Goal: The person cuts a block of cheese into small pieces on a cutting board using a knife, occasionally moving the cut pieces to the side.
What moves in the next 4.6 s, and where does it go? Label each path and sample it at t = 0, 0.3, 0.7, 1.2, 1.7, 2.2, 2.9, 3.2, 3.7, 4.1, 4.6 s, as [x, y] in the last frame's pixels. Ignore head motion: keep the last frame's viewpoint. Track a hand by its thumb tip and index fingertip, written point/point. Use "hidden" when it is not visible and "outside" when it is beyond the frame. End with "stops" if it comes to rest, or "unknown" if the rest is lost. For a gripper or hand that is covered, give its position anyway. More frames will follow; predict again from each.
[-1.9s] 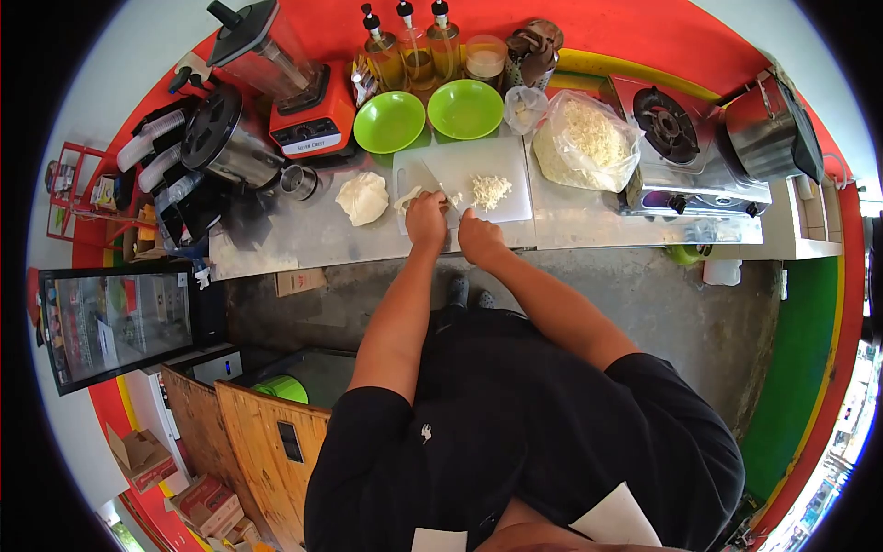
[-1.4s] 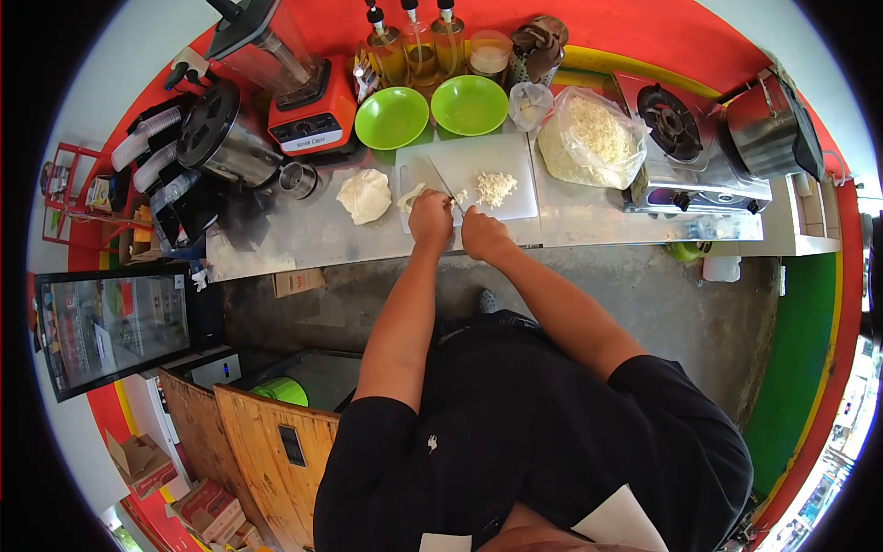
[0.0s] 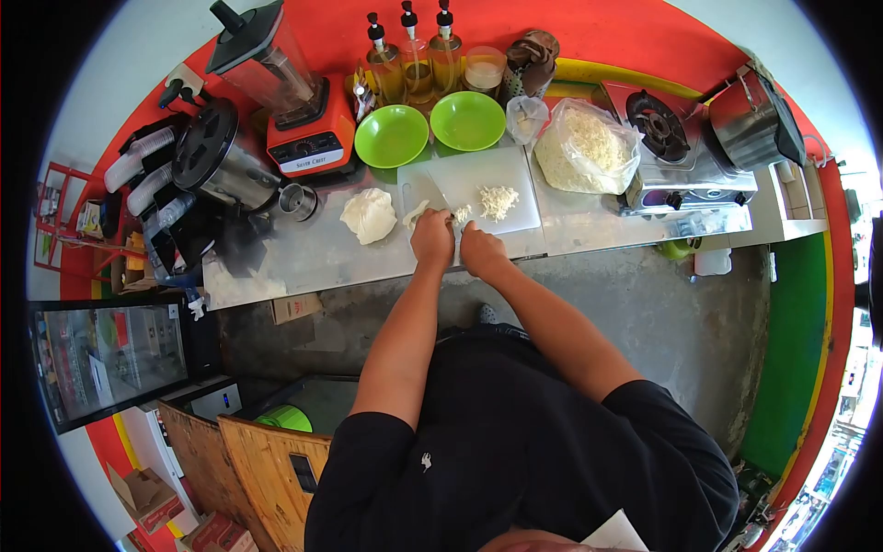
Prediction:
kitchen knife: [443, 200] [445, 200] [445, 202] [442, 200] [444, 202] [443, 205] [443, 207] [443, 207] [452, 210] [467, 206] [457, 204]
right hand: [471, 250]/[475, 237] [472, 250]/[476, 240] [470, 250]/[475, 242] [471, 243]/[475, 237] [472, 250]/[476, 241] [473, 250]/[476, 239] [471, 250]/[474, 241] [468, 252]/[473, 244] [479, 253]/[484, 248] [484, 250]/[492, 242] [480, 244]/[484, 238]

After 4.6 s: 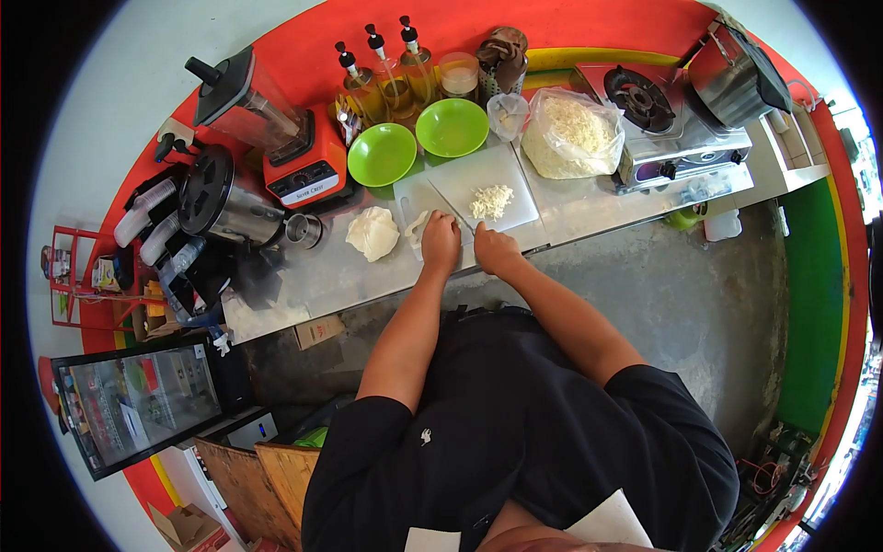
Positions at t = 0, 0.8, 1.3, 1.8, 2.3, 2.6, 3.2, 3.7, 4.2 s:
left hand: [454, 225]/[454, 225] [450, 223]/[450, 224] [450, 225]/[451, 225] [446, 225]/[446, 226] [445, 226]/[445, 226] [445, 227]/[444, 225] [437, 232]/[435, 222] [444, 229]/[446, 225] [438, 232]/[437, 226]

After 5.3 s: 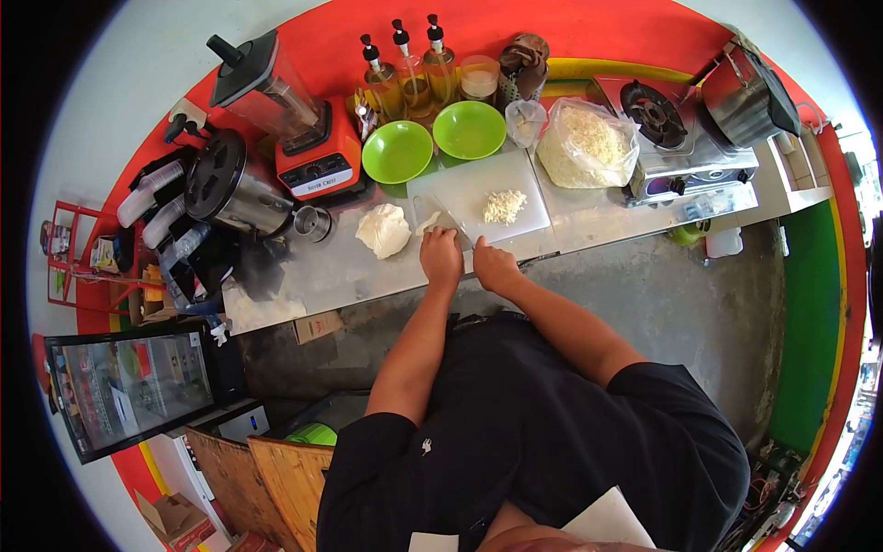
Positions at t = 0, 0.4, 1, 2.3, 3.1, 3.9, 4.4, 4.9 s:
kitchen knife: [454, 219] [452, 220] [451, 222] [442, 221] [484, 208] [462, 218] stops
right hand: [484, 266]/[486, 252] [480, 262]/[484, 249] [478, 265]/[481, 257] [473, 262]/[475, 254] [502, 248]/[508, 242] [485, 255]/[489, 248] stops

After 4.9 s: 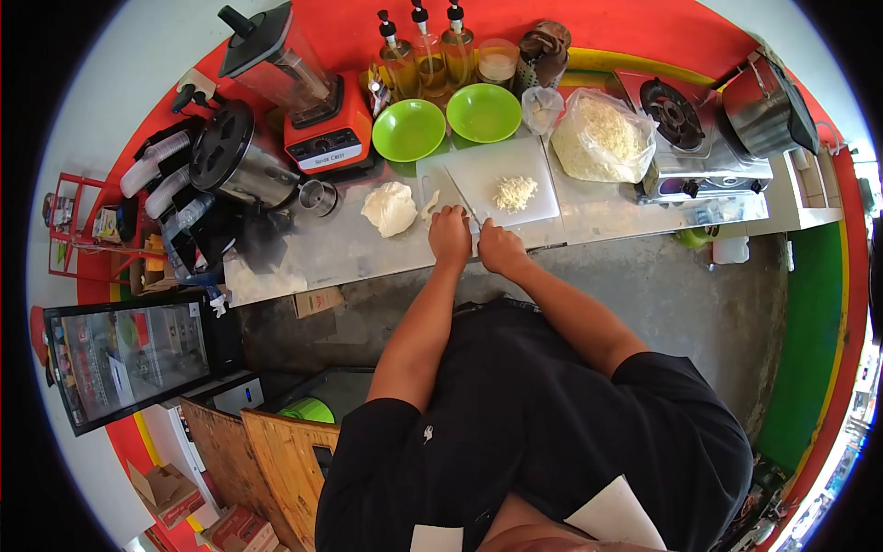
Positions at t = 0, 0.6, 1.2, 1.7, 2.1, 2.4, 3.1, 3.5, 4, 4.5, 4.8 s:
kitchen knife: [465, 201] [461, 200] [458, 203] [457, 203] [457, 205] [454, 205] [456, 202] [457, 214] [479, 209] [493, 213] [497, 215]
long strip of white cheese: [430, 203] [430, 203] [430, 203] [430, 203] [430, 203] [430, 203] [430, 203] [430, 203] [430, 203] [419, 215] [411, 218]
left hand: [464, 218]/[463, 218] [462, 225]/[464, 215] [461, 222]/[460, 218] [460, 218]/[459, 216] [459, 217]/[459, 217] [458, 217]/[459, 217] [455, 220]/[456, 219] [433, 218]/[433, 210] [430, 241]/[432, 228] [427, 213]/[423, 207] [401, 205]/[399, 202]
right hand: [488, 242]/[492, 235] [491, 240]/[494, 230] [489, 242]/[490, 231] [490, 245]/[491, 233] [490, 243]/[491, 232] [491, 243]/[491, 232] [483, 235]/[487, 228] [488, 249]/[492, 238] [503, 246]/[509, 237] [512, 254]/[519, 244] [512, 254]/[520, 245]

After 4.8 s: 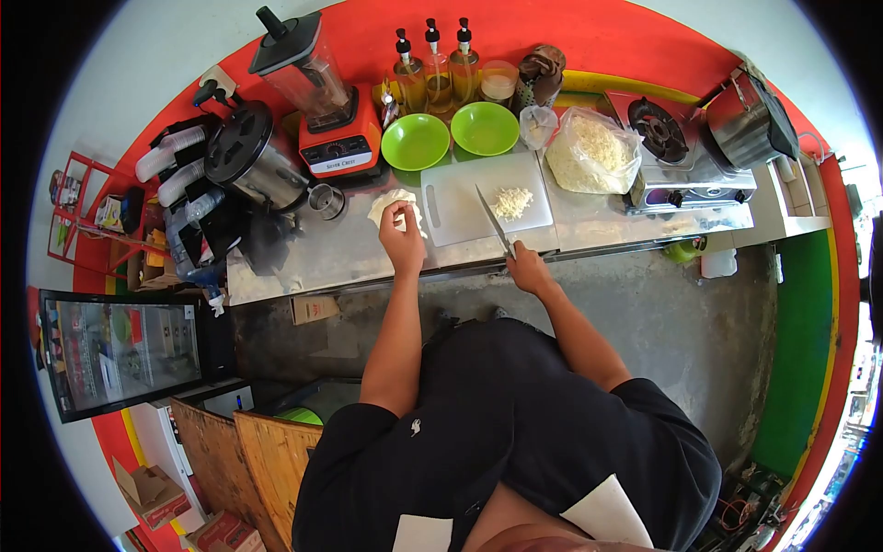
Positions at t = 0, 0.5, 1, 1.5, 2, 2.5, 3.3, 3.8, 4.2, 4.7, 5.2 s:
kitchen knife: [495, 222] [493, 229] [498, 230] [486, 223] [495, 228] [509, 219] [489, 217] [486, 214] [485, 215] [480, 211] [477, 212]
long strip of white cheese: [417, 221] [455, 227] [459, 220] [459, 220] [447, 228] [432, 238] stops
left hand: [409, 207]/[408, 204] [466, 225]/[465, 222] [448, 234]/[448, 219] [453, 235]/[456, 221] [465, 220]/[465, 210] [472, 224]/[479, 216] [480, 227]/[483, 224] [482, 222]/[481, 217] [479, 223]/[480, 220] stops
right hand: [509, 259]/[517, 250] [502, 269]/[513, 263] [505, 270]/[517, 266] [499, 255]/[510, 253] [513, 259]/[522, 255] [522, 251]/[531, 248] [499, 248]/[511, 249] [494, 246]/[507, 245] [492, 247]/[504, 246] stops

